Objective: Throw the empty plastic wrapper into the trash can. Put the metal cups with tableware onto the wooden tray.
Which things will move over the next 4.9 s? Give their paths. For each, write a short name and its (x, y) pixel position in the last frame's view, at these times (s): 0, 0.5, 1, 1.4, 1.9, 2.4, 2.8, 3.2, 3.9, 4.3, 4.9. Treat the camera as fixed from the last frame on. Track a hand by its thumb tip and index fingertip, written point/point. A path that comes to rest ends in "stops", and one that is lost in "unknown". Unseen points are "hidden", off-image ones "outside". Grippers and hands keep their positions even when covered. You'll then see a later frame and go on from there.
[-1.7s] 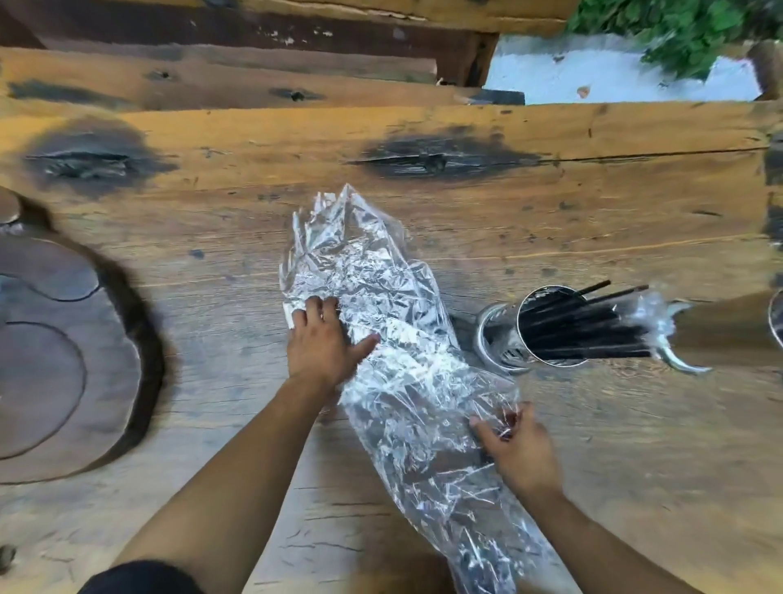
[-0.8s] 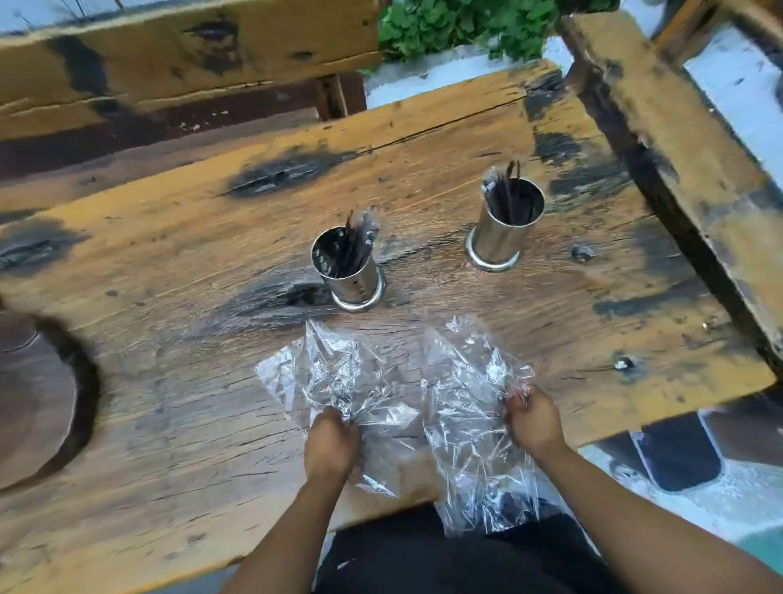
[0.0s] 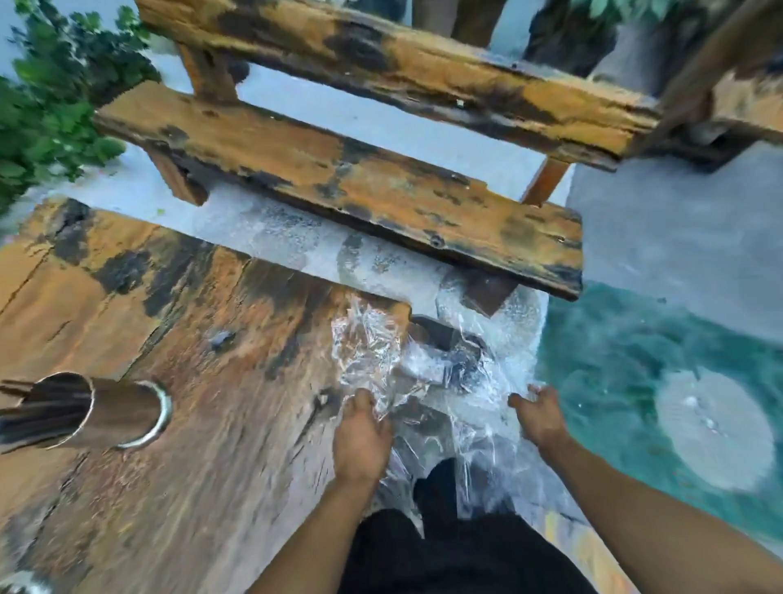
clear crumpled plastic wrapper: (373, 374) (443, 342) (424, 356) (418, 355) (426, 352) (426, 352) (426, 352) hidden hidden hidden hidden
long clear plastic wrapper: (483, 423) (498, 383) (453, 383) (439, 380) (444, 358) (444, 358) (444, 358) hidden hidden hidden hidden
left hand: (386, 418)/(374, 403) (458, 351)/(441, 336) (439, 351)/(433, 353) (432, 346)/(428, 347) (443, 357)/(441, 367) (445, 354)/(444, 367) (336, 447)/(340, 462) (272, 577)/(286, 585) outside outside outside
right hand: (507, 398)/(525, 399) (517, 372)/(525, 366) (446, 368)/(444, 370) (443, 355)/(447, 366) (469, 356)/(466, 365) (476, 365)/(474, 378) (411, 424)/(420, 439) (329, 505)/(346, 504) (257, 507)/(271, 510) (192, 509)/(184, 513) (148, 451)/(167, 380)

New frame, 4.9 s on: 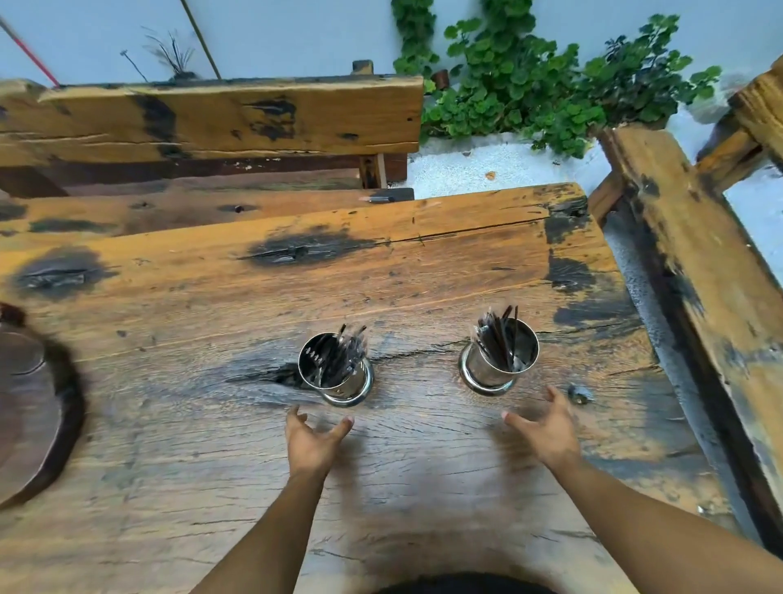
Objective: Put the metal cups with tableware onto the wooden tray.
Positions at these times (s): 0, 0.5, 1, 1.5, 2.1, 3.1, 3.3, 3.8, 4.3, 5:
perforated metal cup with black utensils: (335, 369) (334, 367) (331, 364) (331, 433) outside outside outside outside outside outside
smooth metal cup with black utensils: (499, 356) (502, 354) (501, 357) (489, 409) (443, 493) outside outside outside outside outside
left hand: (352, 419)/(301, 405) (364, 391)/(310, 354) (362, 383)/(316, 356) (366, 454)/(311, 422) outside/(277, 593) outside outside outside outside outside
right hand: (501, 416)/(544, 386) (475, 387)/(498, 355) (472, 383)/(497, 356) (467, 449)/(491, 412) (439, 555)/(442, 498) outside outside outside outside outside

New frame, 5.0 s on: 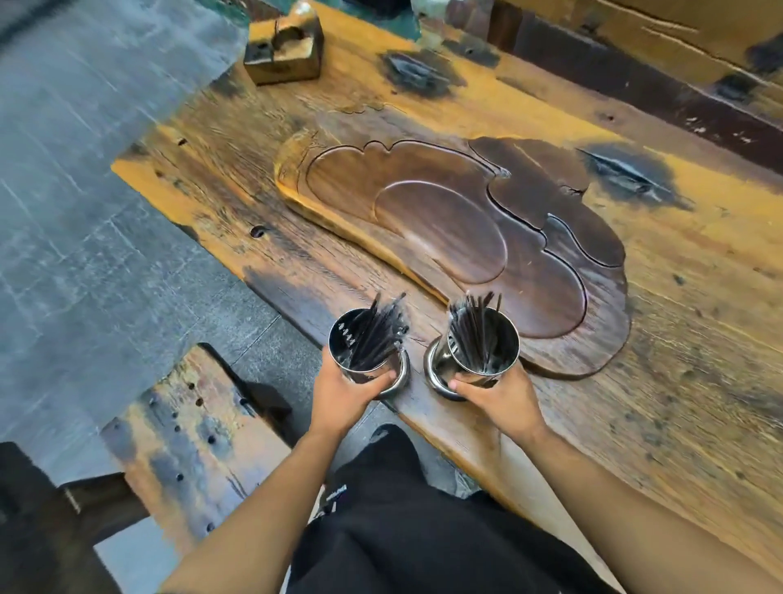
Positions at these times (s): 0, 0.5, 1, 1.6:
perforated metal cup with black utensils: (368, 350) (326, 233) (345, 166) (400, 162)
smooth metal cup with black utensils: (473, 352) (423, 256) (417, 216) (470, 209)
left hand: (394, 374)/(354, 337) (339, 259)/(319, 223) (354, 192)/(341, 155) (406, 183)/(393, 152)
right hand: (448, 382)/(467, 356) (390, 276)/(411, 268) (383, 233)/(412, 225) (433, 218)/(465, 220)

